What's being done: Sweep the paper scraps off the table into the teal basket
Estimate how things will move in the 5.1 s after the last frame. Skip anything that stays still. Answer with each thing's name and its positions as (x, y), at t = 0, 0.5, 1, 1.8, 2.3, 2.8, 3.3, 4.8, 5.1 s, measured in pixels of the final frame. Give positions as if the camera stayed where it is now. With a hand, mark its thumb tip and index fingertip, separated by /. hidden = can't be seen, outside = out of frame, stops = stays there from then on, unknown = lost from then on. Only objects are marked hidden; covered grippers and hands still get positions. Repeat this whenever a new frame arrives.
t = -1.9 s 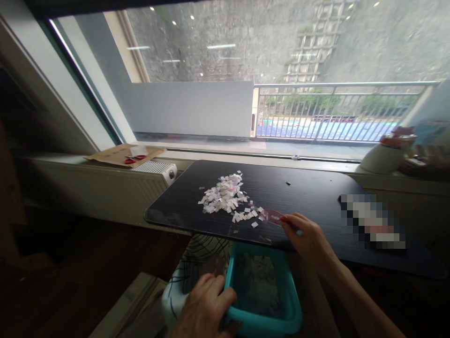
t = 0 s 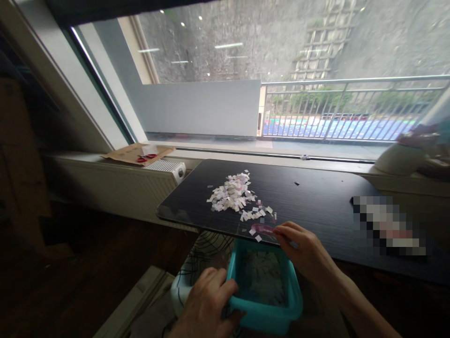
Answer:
teal plastic basket: (264, 284) (274, 288) (274, 288) (273, 287) (274, 286) (280, 285) (295, 294) (286, 287) (277, 285)
translucent pink comb: (266, 230) (287, 223) (286, 219) (297, 221) (292, 226) (280, 223) (288, 228) (271, 222) (284, 221)
left hand: (233, 310)/(234, 304) (241, 322)/(243, 313) (245, 323)/(243, 310) (244, 321)/(243, 309) (246, 316)/(244, 307) (250, 319)/(249, 307) (273, 330)/(263, 311) (262, 321)/(256, 307) (244, 316)/(246, 306)
right hand: (282, 236)/(275, 238) (299, 232)/(292, 230) (296, 226)/(290, 224) (307, 230)/(303, 228) (305, 234)/(298, 233) (291, 231)/(284, 229) (297, 239)/(291, 235) (280, 230)/(274, 229) (291, 226)/(286, 225)

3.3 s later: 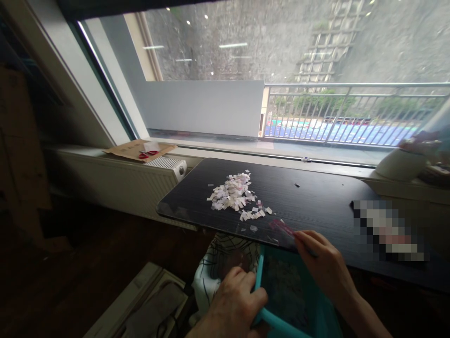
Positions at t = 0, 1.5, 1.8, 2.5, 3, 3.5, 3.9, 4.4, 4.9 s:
teal plastic basket: (291, 295) (283, 288) (274, 285) (270, 285) (270, 286) (270, 285) (266, 282) stops
translucent pink comb: (287, 229) (269, 223) (283, 222) (290, 221) (285, 228) (286, 223) (300, 225) (283, 240) (275, 222)
left hand: (269, 330)/(259, 311) (258, 321)/(253, 306) (240, 315)/(242, 305) (236, 315)/(239, 304) (236, 314)/(240, 306) (236, 313)/(240, 307) (234, 308)/(237, 303) (235, 303)/(237, 298) (234, 305)/(235, 299)
right hand: (295, 240)/(289, 236) (279, 231)/(273, 229) (290, 227)/(284, 226) (299, 230)/(294, 230) (299, 235)/(293, 237) (295, 229)/(289, 232) (310, 235)/(303, 234) (298, 244)/(289, 246) (286, 230)/(278, 231)

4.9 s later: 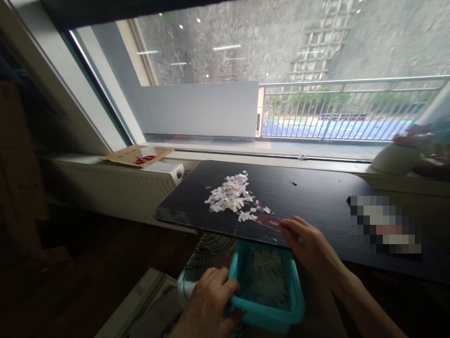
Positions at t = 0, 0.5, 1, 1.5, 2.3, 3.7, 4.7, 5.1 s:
teal plastic basket: (266, 282) (267, 284) (267, 283) (267, 284) (268, 284) (269, 287) (283, 292) (296, 297)
left hand: (235, 309)/(236, 303) (237, 314)/(236, 305) (235, 314)/(236, 306) (236, 314)/(236, 307) (235, 314)/(238, 305) (237, 315)/(238, 307) (252, 327)/(250, 312) (271, 337)/(262, 315)
right hand: (284, 231)/(277, 232) (290, 222)/(285, 224) (279, 225)/(275, 228) (282, 227)/(279, 231) (285, 227)/(281, 231) (282, 230)/(278, 234) (281, 225)/(277, 227) (281, 232)/(278, 237)

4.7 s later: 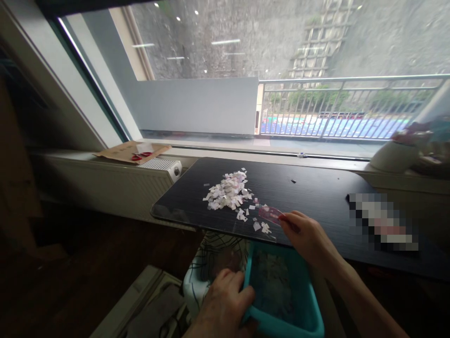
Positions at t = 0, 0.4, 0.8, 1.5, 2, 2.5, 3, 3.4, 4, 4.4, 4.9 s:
teal plastic basket: (281, 288) (294, 293) (295, 294) (294, 294) (266, 280) (263, 281) (264, 278) (266, 280) stops
translucent pink comb: (273, 215) (271, 223) (273, 221) (256, 234) (282, 239) (278, 237) (266, 219) (266, 214) (249, 213) (276, 226) (275, 224)
left hand: (250, 323)/(248, 308) (268, 332)/(260, 311) (268, 332)/(261, 311) (269, 331)/(264, 310) (238, 310)/(235, 303) (235, 308)/(234, 300) (235, 309)/(233, 302) (234, 312)/(235, 303) (232, 315)/(235, 304) (236, 313)/(237, 305) (235, 311)/(237, 303)
right hand: (280, 222)/(275, 224) (279, 229)/(276, 234) (283, 229)/(279, 234) (270, 235)/(265, 241) (293, 242)/(287, 246) (290, 241)/(285, 245) (273, 223)/(268, 226) (274, 219)/(269, 221) (261, 218)/(257, 224) (284, 231)/(281, 235) (282, 227)/(279, 229)

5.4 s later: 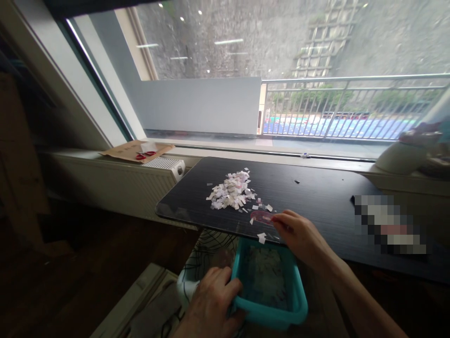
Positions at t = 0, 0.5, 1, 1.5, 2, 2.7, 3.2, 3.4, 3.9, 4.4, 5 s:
teal plastic basket: (269, 282) (269, 282) (268, 279) (270, 280) (269, 281) (268, 279) (266, 279) (277, 284) (280, 285) (280, 285) (291, 286)
translucent pink comb: (266, 218) (281, 241) (259, 210) (269, 207) (284, 210) (279, 236) (275, 228) (280, 209) (273, 215) (276, 213) (259, 217)
left hand: (237, 310)/(238, 302) (240, 307)/(239, 300) (234, 309)/(237, 300) (238, 311)/(238, 300) (239, 310)/(238, 300) (234, 308)/(238, 299) (239, 310)/(238, 299) (246, 316)/(243, 304) (251, 319)/(246, 305) (254, 320)/(248, 305) (267, 325)/(258, 304)
right hand: (280, 225)/(273, 227) (291, 239)/(287, 248) (268, 214)/(263, 217) (281, 215)/(275, 217) (293, 216)/(290, 219) (292, 240)/(286, 245) (285, 230)/(280, 234) (290, 216)/(284, 216) (283, 217)/(276, 217) (284, 220)/(278, 220) (268, 220)/(262, 221)

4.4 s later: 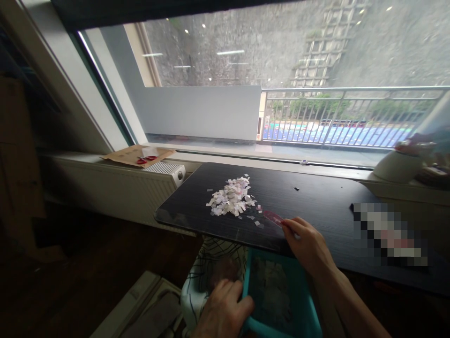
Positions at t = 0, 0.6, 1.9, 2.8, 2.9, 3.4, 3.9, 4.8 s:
teal plastic basket: (280, 295) (291, 296) (288, 297) (273, 292) (266, 289) (270, 290) (285, 298) (258, 285)
translucent pink comb: (276, 220) (259, 224) (258, 232) (251, 241) (267, 216) (269, 212) (254, 243) (275, 217)
left hand: (252, 332)/(246, 316) (266, 337)/(257, 315) (263, 337)/(255, 314) (241, 331)/(240, 313) (237, 330)/(235, 313) (241, 327)/(236, 309) (262, 334)/(255, 311) (225, 312)/(230, 303)
right hand: (283, 228)/(277, 227) (268, 227)/(261, 228) (269, 238)/(263, 241) (264, 241)/(258, 243) (275, 226)/(269, 225) (277, 217)/(272, 218) (268, 249)/(261, 253) (285, 222)/(278, 222)

